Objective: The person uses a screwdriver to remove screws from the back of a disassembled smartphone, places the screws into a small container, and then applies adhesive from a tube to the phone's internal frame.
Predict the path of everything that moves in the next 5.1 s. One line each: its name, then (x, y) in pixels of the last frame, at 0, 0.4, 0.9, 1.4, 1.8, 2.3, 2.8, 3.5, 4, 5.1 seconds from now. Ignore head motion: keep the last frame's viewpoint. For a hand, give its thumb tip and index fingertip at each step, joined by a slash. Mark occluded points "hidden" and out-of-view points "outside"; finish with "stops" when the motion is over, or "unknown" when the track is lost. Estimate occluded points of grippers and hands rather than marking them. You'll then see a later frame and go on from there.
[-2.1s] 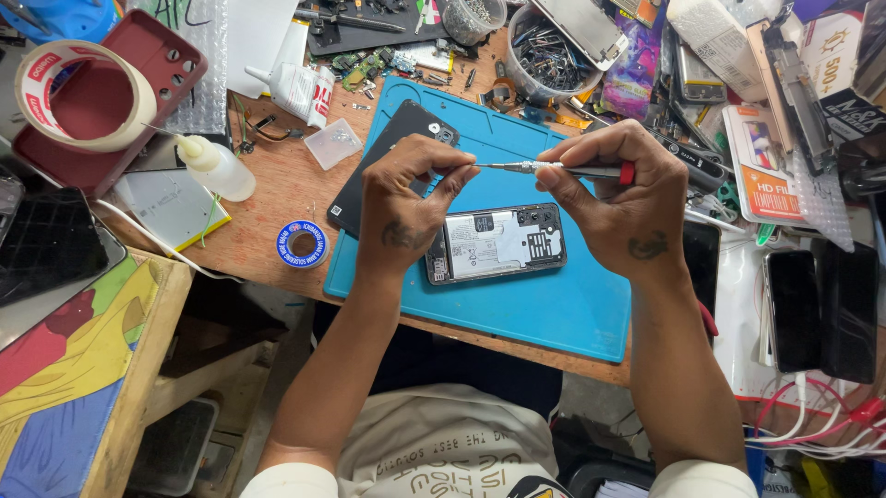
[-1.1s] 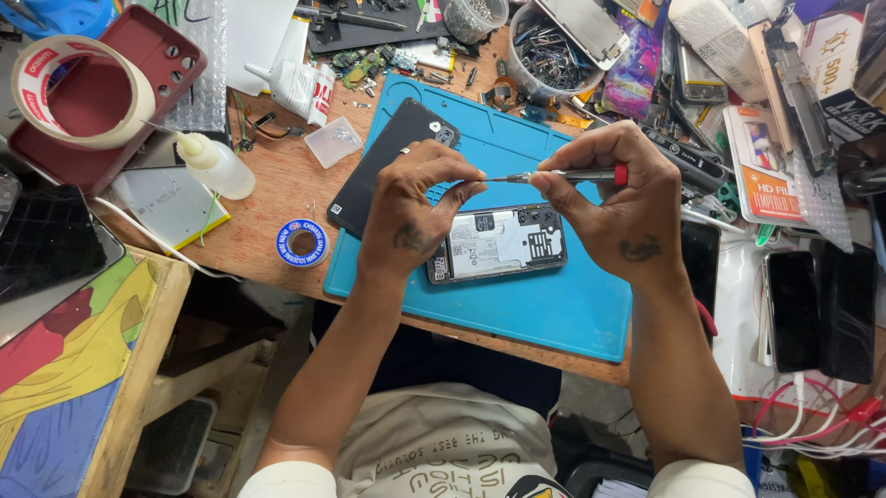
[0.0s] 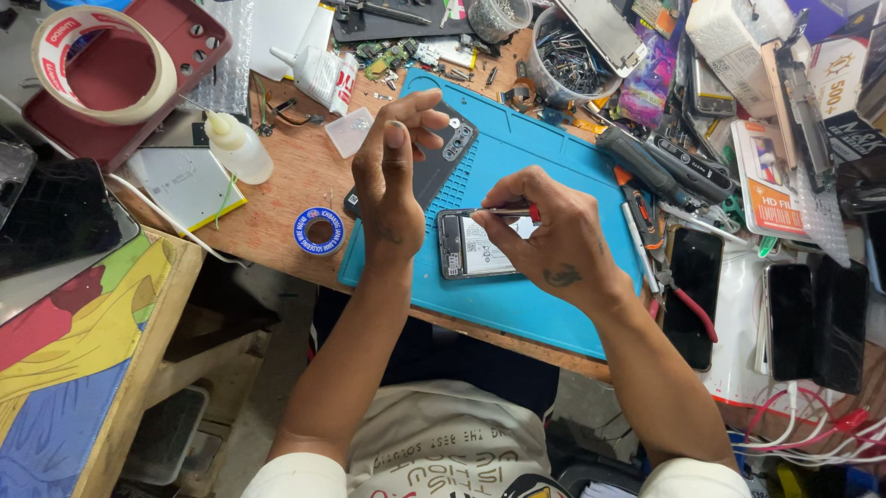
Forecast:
precision screwdriver with red cap: (503, 212) (478, 208) hidden hidden hidden hidden (467, 206) (515, 104) (527, 104) (572, 130)
left hand: (391, 132)/(438, 99) (384, 129)/(433, 97) (360, 126)/(417, 102) (351, 131)/(411, 107) (352, 131)/(413, 109) (347, 131)/(410, 109) (347, 130)/(410, 110) (348, 128)/(410, 109) (419, 113)/(429, 110) (480, 144)/(474, 140)
right hand: (475, 218)/(496, 201) (458, 218)/(463, 181) (451, 197)/(467, 188) (447, 203)/(454, 177) (442, 205)/(455, 185) (448, 205)/(461, 182) (462, 215)/(472, 189) (497, 100)/(516, 95) (510, 104)/(528, 96) (550, 130)/(577, 116)

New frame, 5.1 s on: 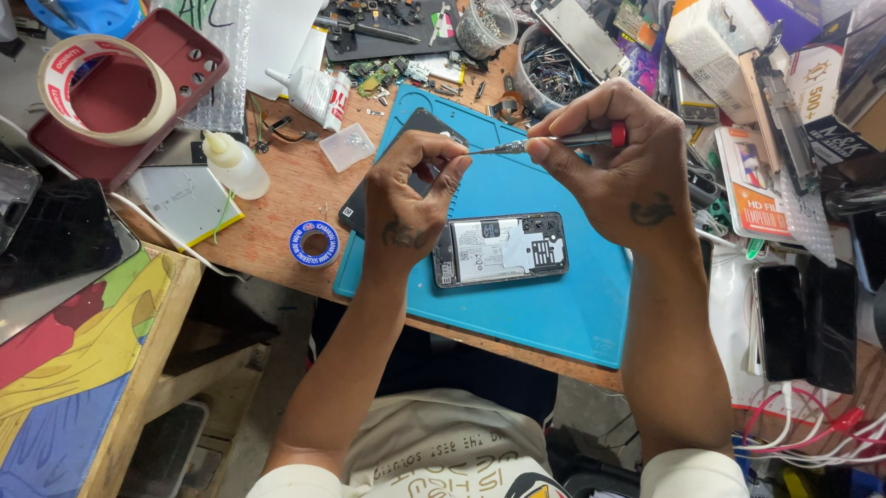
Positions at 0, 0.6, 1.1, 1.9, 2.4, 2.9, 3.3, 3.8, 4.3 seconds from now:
precision screwdriver with red cap: (554, 142) (560, 151) (550, 159) (510, 213) (473, 237) (466, 237) (457, 240) (466, 246) hidden
left hand: (467, 157)/(461, 154) (481, 174)/(470, 168) (483, 176)/(473, 168) (371, 141)/(416, 129) (362, 142)/(412, 130) (362, 143)/(415, 132) (364, 144)/(415, 133) (353, 144)/(411, 133) (355, 146)/(410, 133)
right hand: (533, 143)/(558, 129) (534, 150)/(565, 129) (519, 167)/(555, 137) (481, 224)/(503, 199) (453, 250)/(468, 228) (451, 249)/(464, 227) (440, 251)/(442, 208) (440, 250)/(451, 232) (446, 243)/(445, 222)

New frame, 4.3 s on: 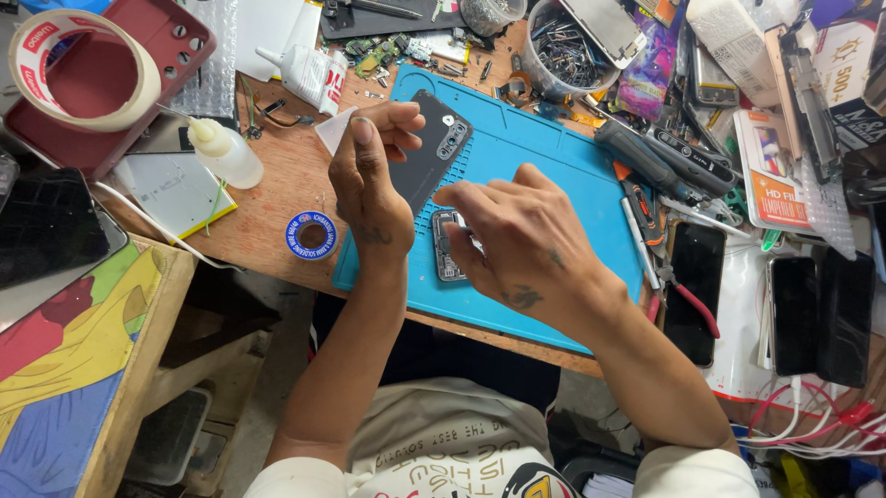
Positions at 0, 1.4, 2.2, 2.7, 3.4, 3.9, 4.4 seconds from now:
precision screwdriver with red cap: hidden (502, 107) (539, 117) (549, 122) (557, 148) (507, 216) (477, 240)
left hand: (355, 126)/(413, 114) (348, 125)/(410, 113) (465, 136)/(448, 120) (461, 136)/(454, 134) (492, 178)/(487, 157) (377, 123)/(426, 108) (374, 126)/(428, 115)
right hand: (449, 231)/(449, 209) (481, 106)/(498, 102) (520, 117)/(548, 105) (528, 123)/(553, 107) (528, 160)/(557, 127) (483, 232)/(501, 200) (460, 259)/(466, 225)

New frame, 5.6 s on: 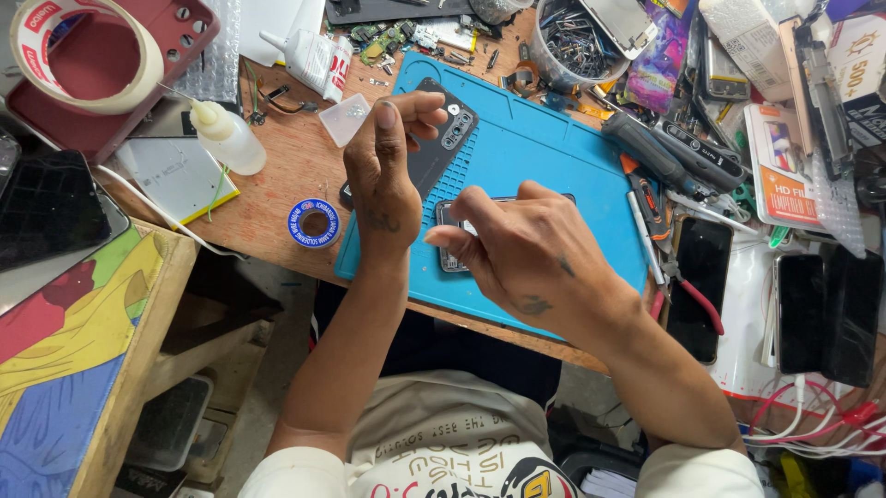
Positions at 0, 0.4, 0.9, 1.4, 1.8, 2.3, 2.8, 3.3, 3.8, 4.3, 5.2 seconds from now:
precision screwdriver with red cap: hidden hidden hidden hidden hidden hidden hidden (493, 208) (519, 93) (533, 93) (547, 116)
left hand: (380, 111)/(438, 105) (374, 110)/(435, 104) (370, 111)/(433, 107) (369, 113)/(430, 107) (365, 111)/(429, 107) (364, 112)/(428, 107) (364, 112)/(430, 108) (364, 110)/(427, 107) (361, 110)/(424, 105) (425, 104)/(436, 108) (458, 127)/(456, 125)
right hand: (443, 247)/(460, 223) (450, 251)/(468, 221) (445, 244)/(466, 237) (445, 255)/(465, 237) (444, 257)/(462, 241) (450, 261)/(464, 251) (448, 265)/(466, 245) (478, 217)/(491, 203) (500, 93)/(517, 85) (508, 92)/(529, 85) (521, 114)/(546, 102)

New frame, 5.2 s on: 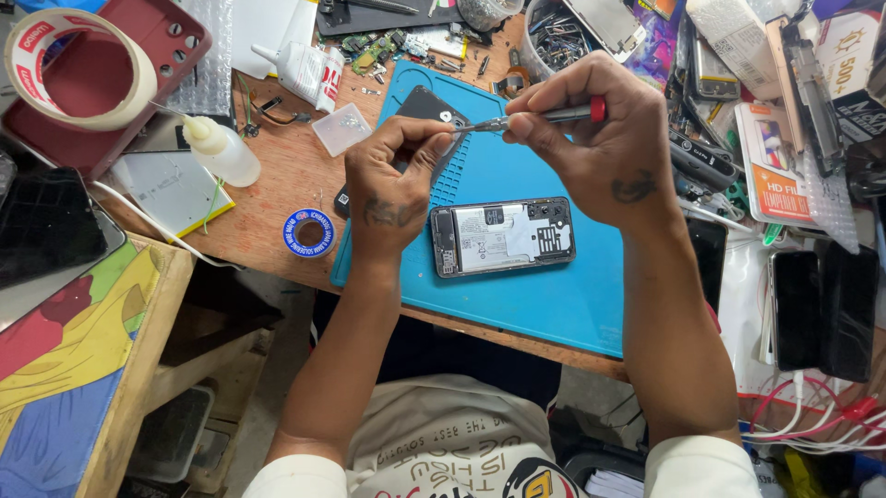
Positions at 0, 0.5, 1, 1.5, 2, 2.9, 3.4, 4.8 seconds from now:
precision screwdriver with red cap: (537, 119) (558, 118) (565, 121) (574, 141) (582, 145) (592, 163) (600, 154) (606, 170)
left hand: (451, 132)/(449, 131) (481, 153)/(462, 151) (486, 163)/(471, 161) (498, 175)/(483, 173) (500, 183)/(487, 177) (517, 199)/(499, 193) (514, 198)/(507, 176) (515, 188)/(519, 139)
right hand: (511, 119)/(536, 105) (536, 116)/(575, 72) (538, 124)/(574, 78) (543, 146)/(579, 91) (552, 155)/(581, 102) (560, 174)/(589, 124) (569, 156)/(613, 108) (580, 181)/(601, 140)

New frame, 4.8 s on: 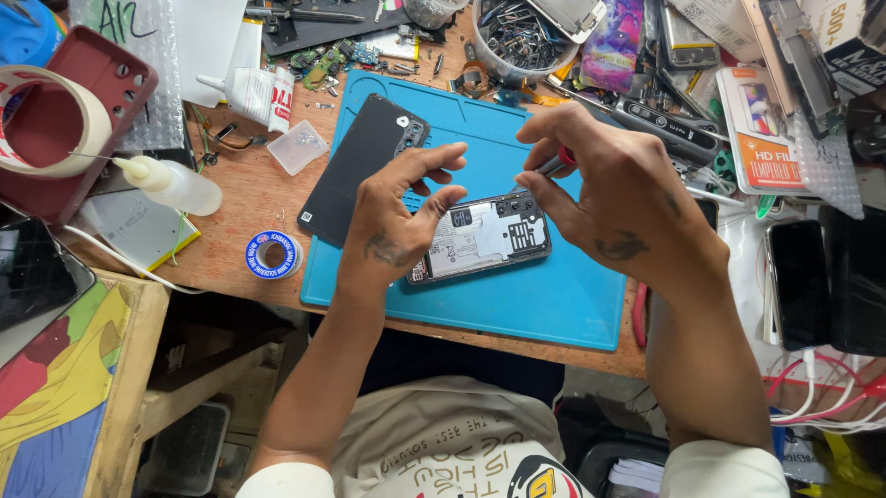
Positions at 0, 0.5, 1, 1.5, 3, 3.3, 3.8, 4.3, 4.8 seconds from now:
precision screwdriver with red cap: (545, 169) (530, 174) (534, 180) (542, 184) (586, 175) (573, 170) (564, 177) stops
smartphone with back cover removed: (478, 238) (478, 238) (478, 238) (478, 238) (478, 238) (498, 230) (500, 231) (519, 262) (540, 303)
left hand: (467, 195)/(463, 144) (444, 166)/(447, 147) (445, 165)/(448, 149) (444, 165)/(449, 150) (477, 191)/(467, 164) (503, 256)/(482, 188) (501, 270)/(476, 200) (508, 250)/(498, 240) (523, 335)/(518, 322)
right hand: (521, 183)/(535, 138) (504, 190)/(512, 156) (498, 192)/(515, 157) (507, 175)/(525, 169) (555, 177)/(565, 156) (569, 177)/(581, 163) (560, 189)/(574, 173) (559, 194)/(573, 179) (556, 195)/(571, 182)

